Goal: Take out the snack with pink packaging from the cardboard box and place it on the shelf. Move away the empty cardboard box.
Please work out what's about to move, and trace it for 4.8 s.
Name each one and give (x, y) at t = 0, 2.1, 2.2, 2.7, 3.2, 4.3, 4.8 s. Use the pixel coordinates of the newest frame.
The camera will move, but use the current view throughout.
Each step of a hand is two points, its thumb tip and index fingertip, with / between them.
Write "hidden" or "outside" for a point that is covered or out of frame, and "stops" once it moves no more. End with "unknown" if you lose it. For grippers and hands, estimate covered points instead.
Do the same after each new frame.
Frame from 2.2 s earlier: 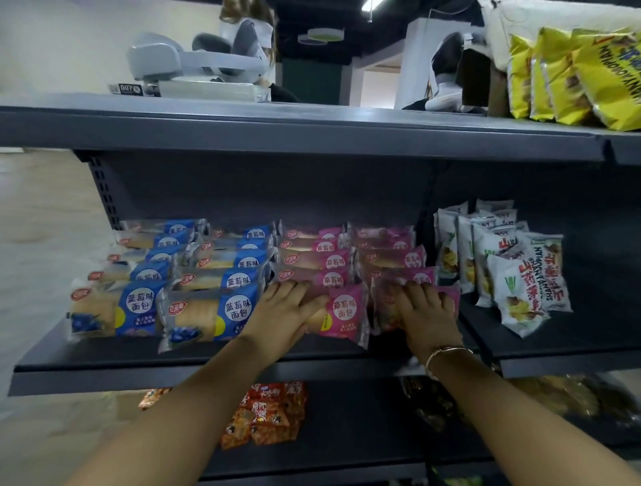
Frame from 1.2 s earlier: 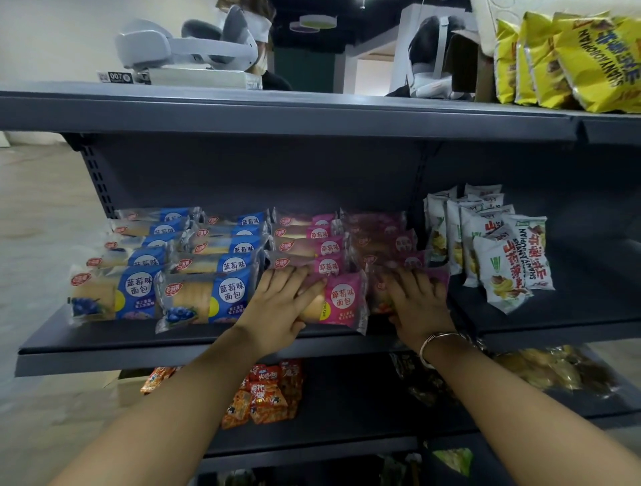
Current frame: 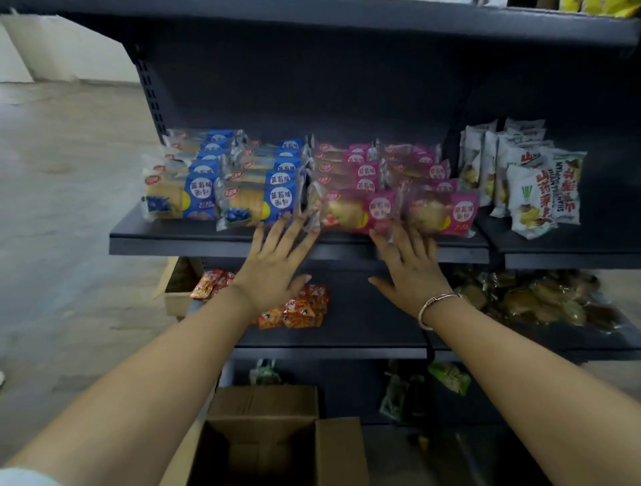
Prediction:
empty brown cardboard box: (262, 446) outside outside outside outside outside hidden
left hand: (308, 277)/(308, 232) outside outside outside outside unknown
right hand: (375, 290)/(377, 233) (282, 425)/(277, 413) (276, 422)/(272, 412) (255, 413)/(255, 408) (175, 458)/(177, 445) outside unknown

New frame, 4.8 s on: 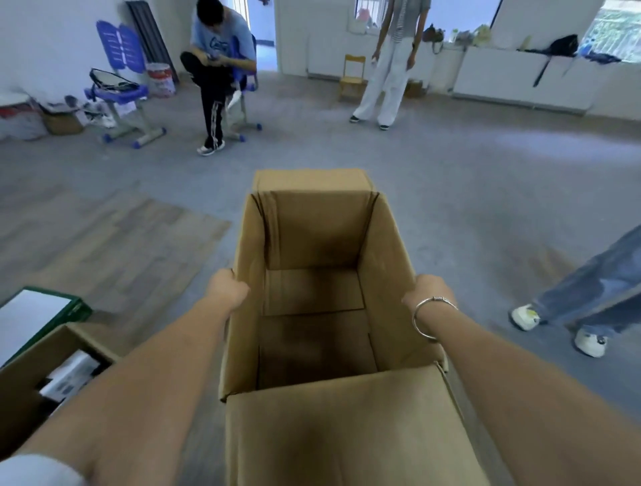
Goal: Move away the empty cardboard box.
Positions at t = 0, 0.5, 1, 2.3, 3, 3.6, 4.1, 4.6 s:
empty brown cardboard box: (319, 316) (266, 206) (207, 158) outside outside outside outside outside
left hand: (244, 286)/(234, 282) (208, 192)/(196, 191) (157, 154)/(147, 157) outside outside outside outside outside
right hand: (416, 297)/(413, 293) (327, 182)/(329, 182) (252, 134)/(255, 136) (11, 81)/(14, 84) outside outside outside outside

